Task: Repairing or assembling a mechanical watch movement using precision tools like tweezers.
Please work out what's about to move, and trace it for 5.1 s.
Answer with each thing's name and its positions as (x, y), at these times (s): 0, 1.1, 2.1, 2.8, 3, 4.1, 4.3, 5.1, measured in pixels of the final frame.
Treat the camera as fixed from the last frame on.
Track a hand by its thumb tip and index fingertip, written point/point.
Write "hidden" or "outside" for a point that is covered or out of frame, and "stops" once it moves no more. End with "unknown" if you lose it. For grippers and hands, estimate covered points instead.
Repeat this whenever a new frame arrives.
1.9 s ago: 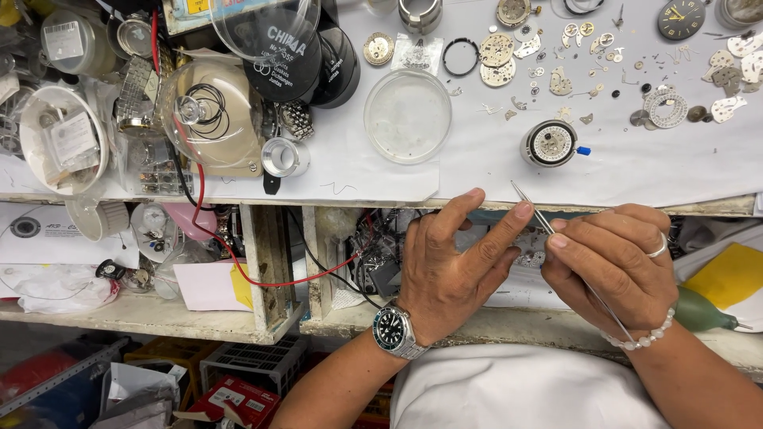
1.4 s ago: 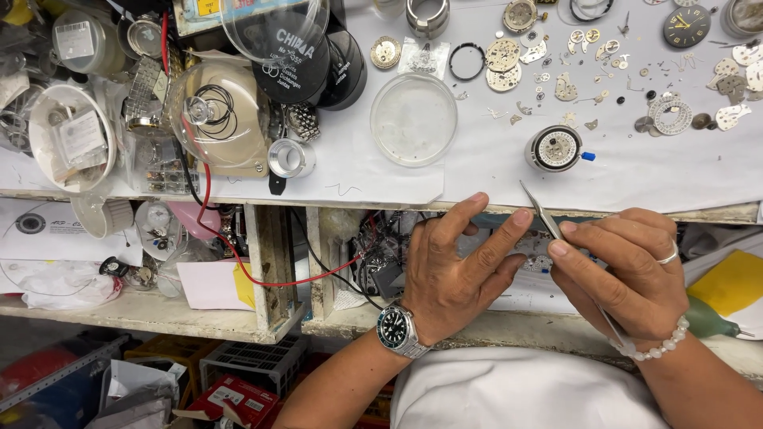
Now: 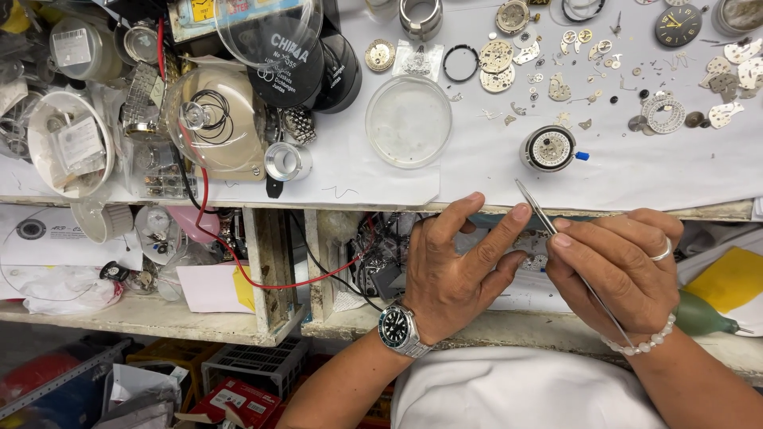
metal tweezers: (572, 261) (583, 267) (570, 259) (611, 256) (610, 254) (607, 243) (606, 243) (718, 249)
left hand: (522, 245)/(521, 215) (519, 245)/(516, 220) (517, 241)/(515, 217) (519, 240)/(514, 217) (518, 240)/(514, 217) (517, 239)/(515, 217) (516, 239)/(515, 217) (537, 241)/(521, 214)
right hand: (555, 237)/(558, 239) (560, 251)/(572, 251) (551, 239)/(559, 241) (592, 234)/(602, 237) (590, 224)/(598, 231) (585, 225)/(594, 225) (586, 225)/(595, 225) (697, 266)/(718, 239)

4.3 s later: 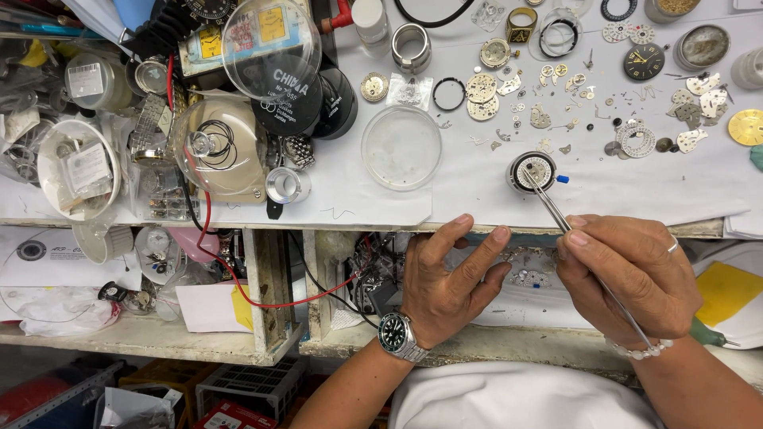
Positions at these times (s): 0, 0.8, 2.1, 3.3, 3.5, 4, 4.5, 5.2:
metal tweezers: (587, 259) (688, 264) (590, 286) (550, 283) (552, 279) (555, 279) (557, 279) (552, 283)
left hand: (505, 255)/(502, 234) (523, 257)/(505, 232) (475, 258)/(457, 234) (479, 256)/(439, 234) stops
right hand: (568, 242)/(576, 242) (670, 280)/(687, 254) (572, 259)/(576, 260) (525, 261)/(534, 264) (525, 254)/(531, 254) (533, 250)/(531, 254) (533, 252)/(533, 257) (529, 254)/(526, 254)

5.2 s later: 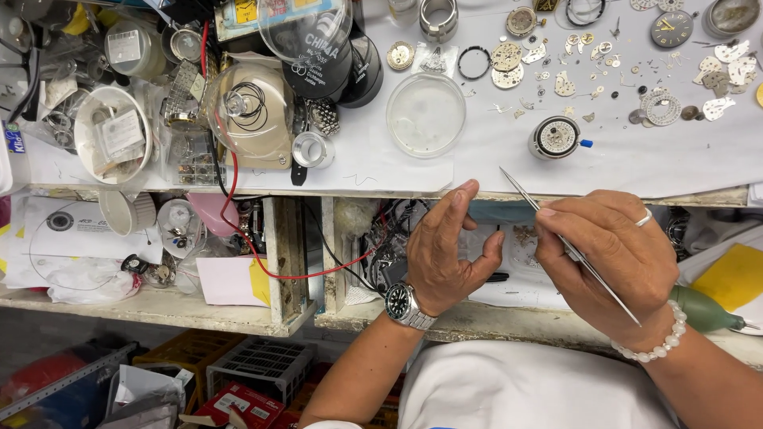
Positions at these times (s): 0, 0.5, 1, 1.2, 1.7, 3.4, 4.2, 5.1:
metal tweezers: (570, 245) (570, 246) (563, 242) (567, 242) (629, 248) hidden (671, 407) outside
left hand: (495, 226)/(463, 198) (493, 225)/(463, 199) (493, 225)/(463, 199) (493, 225)/(463, 199) (494, 225)/(464, 199) (501, 387)/(437, 346) (462, 382)/(477, 378) (422, 278)/(410, 261)
right hand: (547, 219)/(545, 217) (544, 220)/(545, 219) (542, 212)/(540, 215) (547, 214)/(542, 216) (606, 210)/(608, 223) unknown

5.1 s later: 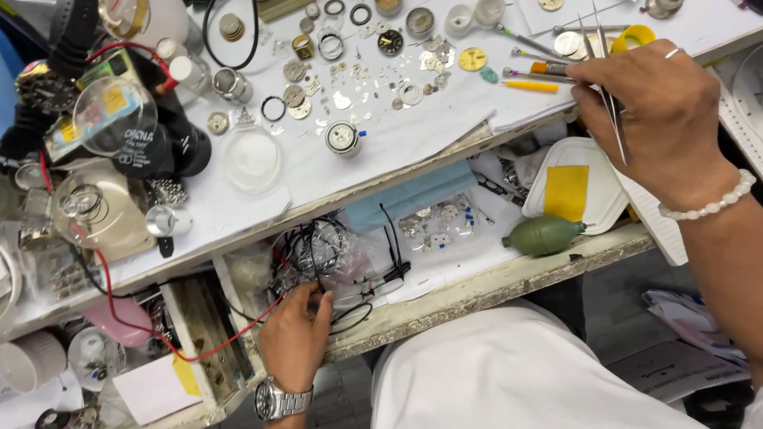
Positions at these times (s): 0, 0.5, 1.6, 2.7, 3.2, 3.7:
metal tweezers: (608, 89) (530, 57) (575, 233) (528, 251) hidden hidden
small screwdriver with yellow band: (589, 29) hidden (523, 229) (353, 305) hidden hidden
left hand: (328, 297)/(315, 287) (329, 278)/(308, 265) (469, 293)/(455, 291) (368, 292)/(378, 270) (313, 278)/(313, 257) (298, 413)/(348, 382)
right hand: (577, 79)/(577, 71) (519, 57)/(511, 54) (517, 232)/(541, 220) (494, 252)/(479, 231) unknown

